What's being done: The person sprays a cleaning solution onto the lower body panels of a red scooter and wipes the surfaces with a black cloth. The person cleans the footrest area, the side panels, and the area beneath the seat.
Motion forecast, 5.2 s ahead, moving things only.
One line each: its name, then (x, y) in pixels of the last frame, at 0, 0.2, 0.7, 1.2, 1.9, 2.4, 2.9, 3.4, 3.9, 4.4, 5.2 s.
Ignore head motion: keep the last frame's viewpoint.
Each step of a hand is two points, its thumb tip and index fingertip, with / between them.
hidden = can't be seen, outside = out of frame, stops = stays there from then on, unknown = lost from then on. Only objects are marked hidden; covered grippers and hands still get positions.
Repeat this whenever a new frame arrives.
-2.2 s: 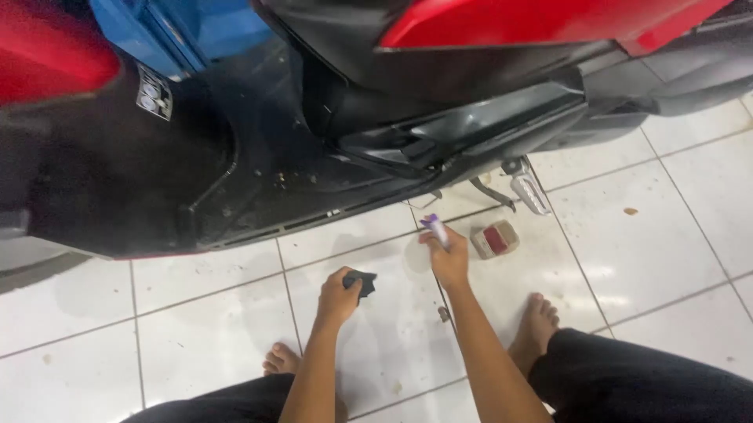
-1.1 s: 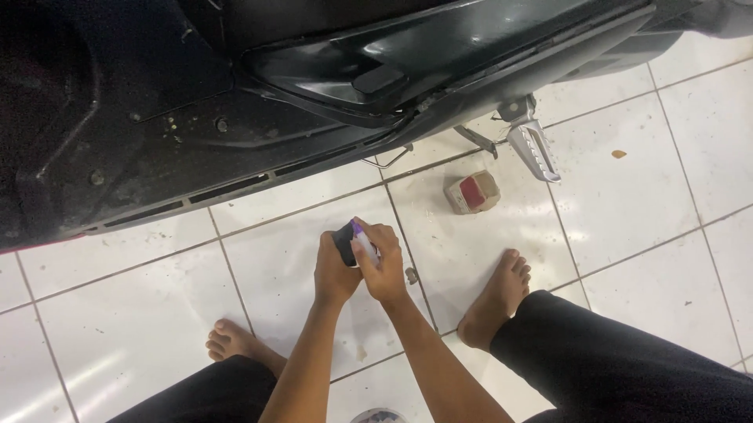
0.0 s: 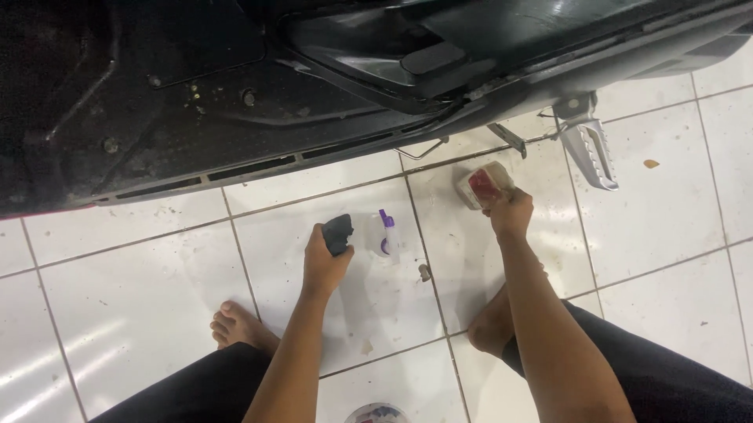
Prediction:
white spray bottle with purple nozzle: (384, 235) (384, 235) (384, 235) (384, 235) (384, 235) (381, 238) (351, 230) (323, 281) (362, 250) (353, 255) (363, 246)
black cloth: (338, 233) (319, 229) (312, 217) (303, 229) (308, 254) (290, 257) (265, 339) stops
small clear plastic tub with dark red contents: (485, 184) (446, 170) (349, 202) (333, 221) (342, 244) (335, 252) stops
left hand: (350, 248)/(335, 236) (342, 234)/(324, 235) (354, 211)/(326, 220) (324, 235)/(311, 234) (335, 248)/(315, 257) (292, 261)/(284, 264) (238, 222)/(246, 218) outside/(293, 275) (391, 360)/(346, 261) (393, 344)/(344, 259) (394, 323)/(365, 284)
right hand: (500, 194)/(502, 191) (465, 178)/(457, 175) (365, 197)/(368, 204) (362, 184)/(357, 192) (365, 243)/(372, 199) (373, 234)/(352, 217) (327, 244)/(285, 209) (283, 309)/(222, 242) (328, 256)/(323, 269) (325, 294)/(284, 278) (337, 243)/(323, 247)

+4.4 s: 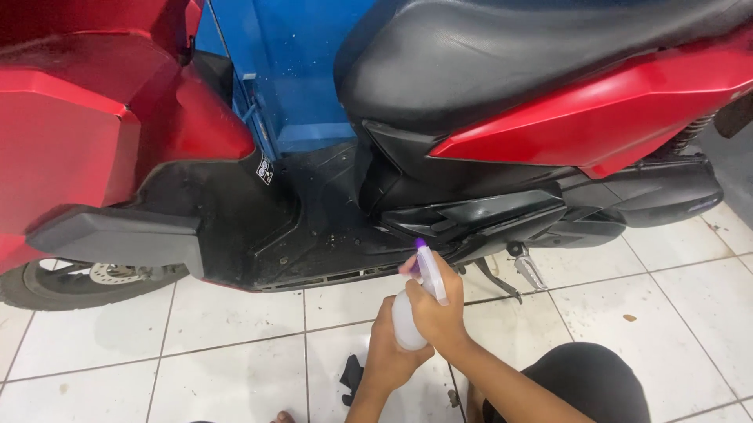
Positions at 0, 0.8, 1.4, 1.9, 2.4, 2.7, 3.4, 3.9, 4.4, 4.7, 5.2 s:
white spray bottle with purple nozzle: (414, 305) (414, 323) (370, 349) (349, 339) (372, 345) (356, 335) (340, 332) (362, 333) (335, 332) (343, 335) (353, 350)
left hand: (437, 344)/(411, 303) (434, 369)/(416, 343) (406, 359)/(383, 348) (387, 352)/(358, 337) (412, 356)/(382, 347) (392, 341)/(360, 332) (381, 352)/(349, 331) (395, 353)/(362, 331) (376, 346)/(348, 330) (376, 340)/(350, 331) (390, 354)/(360, 343)
right hand: (414, 284)/(403, 273) (407, 298)/(402, 296) (345, 329)/(344, 338) (325, 324)/(321, 329) (344, 321)/(344, 328) (337, 324)/(322, 319) (330, 330)/(318, 331) (344, 316)/(332, 314) (325, 327)/(306, 330) (328, 330)/(306, 323) (330, 336)/(318, 337)

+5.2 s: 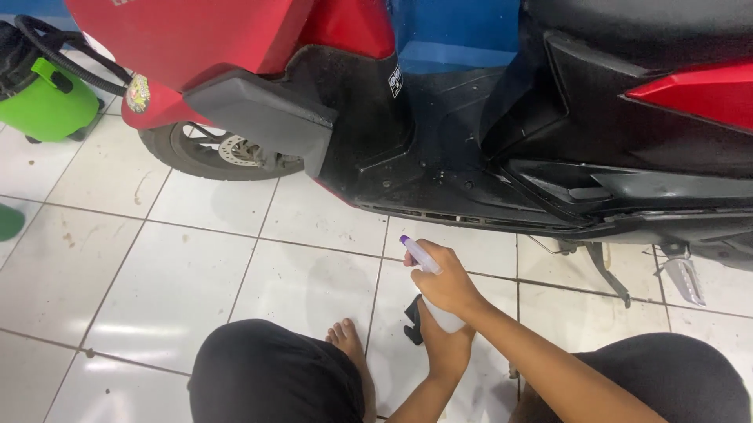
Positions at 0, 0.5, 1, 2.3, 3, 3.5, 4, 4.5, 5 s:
white spray bottle with purple nozzle: (437, 294) (440, 297) (534, 294) (549, 306) (535, 282) (522, 285) (516, 296) stops
black cloth: (413, 321) (413, 321) (413, 321) (413, 321) (418, 317) (412, 309) (418, 258) (469, 247) (516, 159)
left hand: (477, 312)/(447, 290) (477, 317)/(452, 298) (524, 342)/(516, 287) (482, 306)/(486, 270) (425, 341)/(405, 317) (417, 322)/(407, 320) (421, 273)/(421, 265) (464, 265)/(463, 263) (499, 190)/(506, 142)
right hand: (422, 273)/(409, 270) (427, 276)/(415, 272) (554, 271)/(545, 254) (548, 270)/(538, 245) (524, 276)/(528, 265) (532, 272)/(539, 266) (507, 289)/(532, 281) (476, 356)/(486, 359) (523, 180)/(523, 148)

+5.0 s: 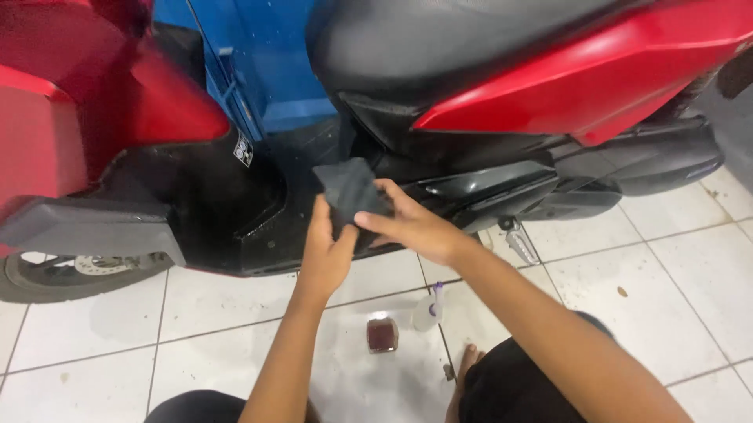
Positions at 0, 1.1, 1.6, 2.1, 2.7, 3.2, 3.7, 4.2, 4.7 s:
black cloth: (353, 197) (406, 124) (375, 129) (425, 136) (397, 135) (400, 143) (339, 135) (313, 127) (328, 143)
left hand: (350, 226)/(344, 185) (192, 229)/(155, 191) (195, 225)/(156, 190) (196, 224)/(154, 185) (193, 224)/(154, 190) (184, 227)/(158, 188) stops
right hand: (355, 216)/(359, 186) (427, 130)/(408, 124) (406, 132)/(373, 123) (446, 120)/(418, 120) (424, 136)/(392, 129) (438, 148)/(404, 141) (378, 136)/(349, 124) (346, 114)/(321, 109) (347, 134)/(345, 137)

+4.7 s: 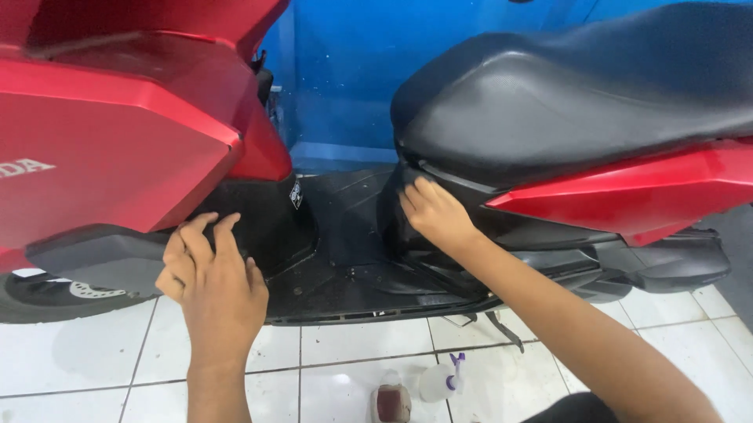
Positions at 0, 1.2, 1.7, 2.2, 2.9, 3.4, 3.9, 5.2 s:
black cloth: (408, 206) (399, 199) (394, 175) (449, 209) (500, 250) (464, 221) (433, 226) (401, 215)
left hand: (247, 272)/(236, 221) (248, 273)/(237, 222) (259, 269)/(234, 221) (261, 268)/(233, 220) (259, 268)/(231, 222) (248, 266)/(228, 223) (242, 265)/(224, 223) (240, 268)/(242, 234)
right hand: (410, 194)/(408, 197) (404, 199)/(402, 199) (403, 173)/(399, 184) (461, 204)/(448, 203) (510, 242)/(498, 244) (468, 223)/(463, 233) (443, 249)/(436, 225) (403, 231)/(394, 215)

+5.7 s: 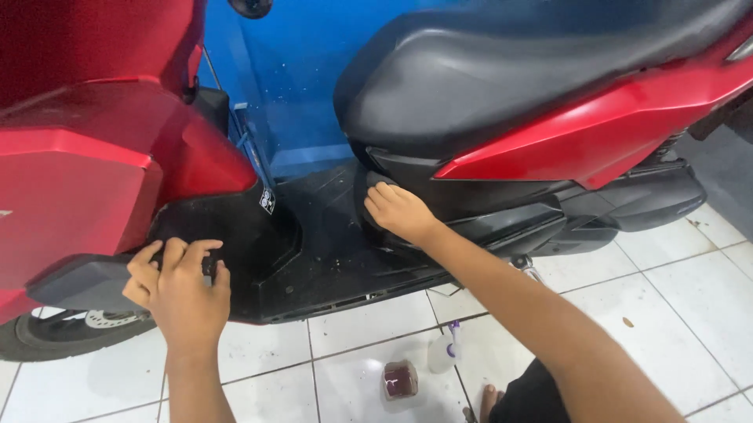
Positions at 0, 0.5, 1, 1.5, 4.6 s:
black cloth: (375, 194) (427, 215) (395, 230) (531, 199) (471, 226)
right hand: (377, 197)/(375, 204) (426, 229)/(427, 234) (408, 243)/(399, 243) (536, 202)/(533, 206) (477, 229)/(478, 231)

